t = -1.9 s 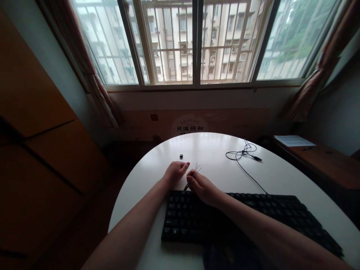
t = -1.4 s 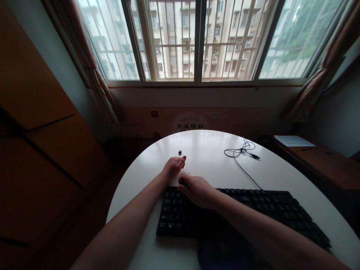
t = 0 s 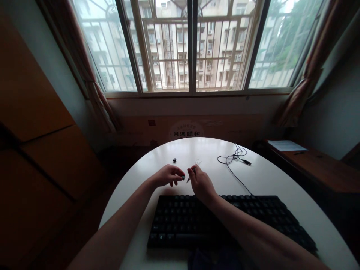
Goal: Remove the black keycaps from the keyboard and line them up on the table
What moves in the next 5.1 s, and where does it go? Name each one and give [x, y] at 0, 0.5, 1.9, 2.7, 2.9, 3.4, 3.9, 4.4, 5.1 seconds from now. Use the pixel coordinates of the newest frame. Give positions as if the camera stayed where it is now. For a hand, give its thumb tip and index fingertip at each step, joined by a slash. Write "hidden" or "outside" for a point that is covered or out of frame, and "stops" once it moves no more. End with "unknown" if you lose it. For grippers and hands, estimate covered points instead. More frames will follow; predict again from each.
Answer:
black keycap: [183, 178] [179, 155] [175, 158] stops
left hand: [183, 179]/[184, 177] [178, 158]/[179, 156] [178, 161]/[179, 158] [175, 157]/[175, 155] [176, 160]/[176, 157] [176, 161]/[176, 159] [176, 161]/[176, 159] [180, 162]/[180, 157] [180, 160]/[179, 156]

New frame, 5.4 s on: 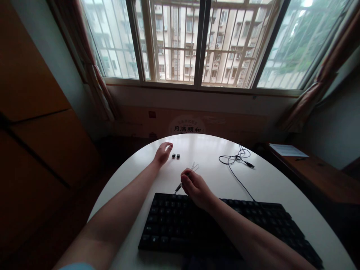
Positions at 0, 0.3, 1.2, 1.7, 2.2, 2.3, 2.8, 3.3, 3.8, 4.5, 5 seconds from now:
wire keycap puller: [185, 179] [182, 183] [177, 189] [190, 174] [194, 170] [195, 169] [192, 171] stops
black keycap: hidden hidden hidden [180, 184] [186, 176] [186, 176] [183, 181] [181, 173] [183, 165] [181, 138] [183, 151]
left hand: [170, 145]/[172, 145] [169, 143]/[170, 150] [168, 139]/[164, 149] [181, 153]/[179, 164] [186, 178]/[188, 176] [185, 179]/[188, 177] [182, 183]/[183, 180] [179, 177]/[180, 174] [178, 170]/[181, 169] [180, 140]/[181, 142] [181, 155]/[186, 152]
right hand: [182, 176]/[182, 182] [178, 182]/[178, 186] [172, 197]/[174, 197] [189, 170]/[187, 175] [193, 165]/[190, 170] [193, 166]/[190, 171] [189, 167]/[188, 173] [189, 167]/[187, 171] [189, 167]/[186, 170] [190, 167]/[187, 171] [187, 169]/[186, 174]

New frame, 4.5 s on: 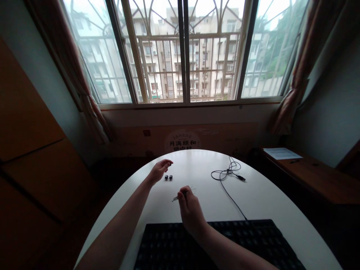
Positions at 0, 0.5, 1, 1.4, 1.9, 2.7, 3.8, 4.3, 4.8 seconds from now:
wire keycap puller: [182, 195] [181, 197] [180, 199] [180, 199] [180, 199] [200, 178] [278, 185] [294, 193] [334, 213]
black keycap: [170, 163] [176, 174] [176, 176] [176, 176] [176, 176] hidden [174, 180] stops
black keyboard cable: [228, 173] [228, 173] [228, 173] [228, 173] [228, 173] [228, 173] [267, 185] [278, 204] [298, 236]
left hand: [171, 163]/[173, 164] [175, 176]/[180, 172] [176, 178]/[180, 172] [176, 178]/[180, 172] [176, 178]/[180, 172] [176, 180]/[176, 184] [189, 220]/[190, 204] [190, 219]/[190, 202] [170, 195]/[171, 203]
right hand: [180, 193]/[179, 196] [178, 196]/[177, 200] [176, 197]/[176, 202] [176, 197]/[177, 202] [176, 197]/[177, 202] [204, 170]/[197, 178] [273, 191]/[273, 188] unknown

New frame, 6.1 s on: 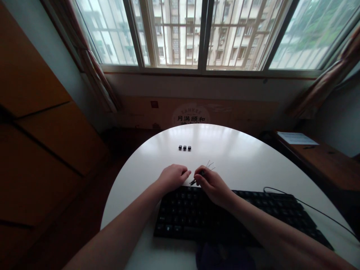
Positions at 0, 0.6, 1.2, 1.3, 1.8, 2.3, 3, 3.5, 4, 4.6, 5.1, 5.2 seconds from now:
wire keycap puller: [200, 175] [198, 179] [206, 169] [205, 170] [206, 177] [214, 179] hidden hidden hidden hidden hidden [210, 147]
black keycap: hidden hidden [193, 177] [192, 176] [191, 170] [190, 169] [194, 157] [194, 148] stops
left hand: [190, 172]/[185, 180] [190, 172]/[184, 179] [189, 171]/[184, 178] [189, 167]/[185, 177] [191, 167]/[189, 174] [190, 166]/[190, 174] [185, 160]/[188, 169] [187, 169]/[182, 176] stops
right hand: [194, 176]/[195, 180] [191, 184]/[192, 185] [203, 168]/[202, 174] [201, 169]/[201, 173] [201, 173]/[198, 177] [209, 169]/[199, 164] [196, 161]/[194, 157] [195, 149]/[194, 147] [193, 150]/[193, 148] [193, 150]/[193, 148] [193, 144]/[194, 142] [201, 133]/[197, 139]

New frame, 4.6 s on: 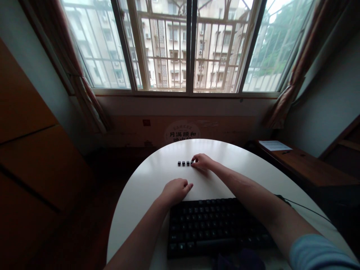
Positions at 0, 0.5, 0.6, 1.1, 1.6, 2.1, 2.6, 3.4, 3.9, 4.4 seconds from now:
wire keycap puller: hidden hidden [209, 161] [207, 186] [210, 187] [208, 195] [216, 183] [220, 185] [215, 194] hidden
black keycap: hidden hidden hidden hidden hidden hidden [205, 187] [196, 180] [205, 187] [203, 181]
left hand: [192, 184]/[187, 192] [192, 184]/[187, 192] [192, 183]/[188, 192] [192, 186]/[187, 194] [199, 194]/[193, 198] [197, 193]/[193, 198] [199, 184]/[196, 195] [195, 180]/[192, 188] [205, 188]/[203, 195] [201, 185]/[199, 191]
right hand: [192, 165]/[192, 163] [193, 158]/[193, 157] [200, 148]/[196, 154] [208, 186]/[205, 187] [208, 183]/[208, 192] [205, 200]/[205, 202] [213, 184]/[211, 188] [218, 185]/[215, 189] [208, 193]/[202, 188] [204, 183]/[202, 180]

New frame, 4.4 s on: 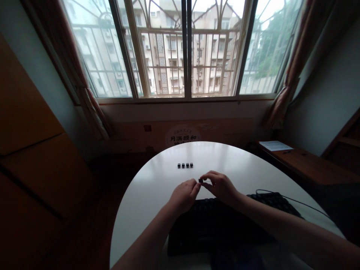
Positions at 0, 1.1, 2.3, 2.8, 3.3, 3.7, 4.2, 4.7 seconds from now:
wire keycap puller: hidden hidden [210, 179] [216, 184] [214, 187] [212, 190] [221, 181] [218, 191]
black keycap: [201, 181] [196, 164] stops
black keycap: hidden hidden hidden hidden hidden hidden [210, 188] [203, 183]
left hand: [199, 185]/[198, 190] [197, 191]/[192, 195] [197, 191]/[193, 195] [198, 192]/[193, 197] [198, 192]/[193, 196] [198, 192]/[193, 196] [199, 191]/[194, 196] [202, 185]/[202, 187]
right hand: [203, 183]/[200, 179] [196, 166]/[195, 163] [211, 174]/[210, 180] [215, 177]/[213, 187] [214, 177]/[213, 190] [209, 194]/[210, 198] [221, 177]/[219, 186] [217, 194]/[214, 195]

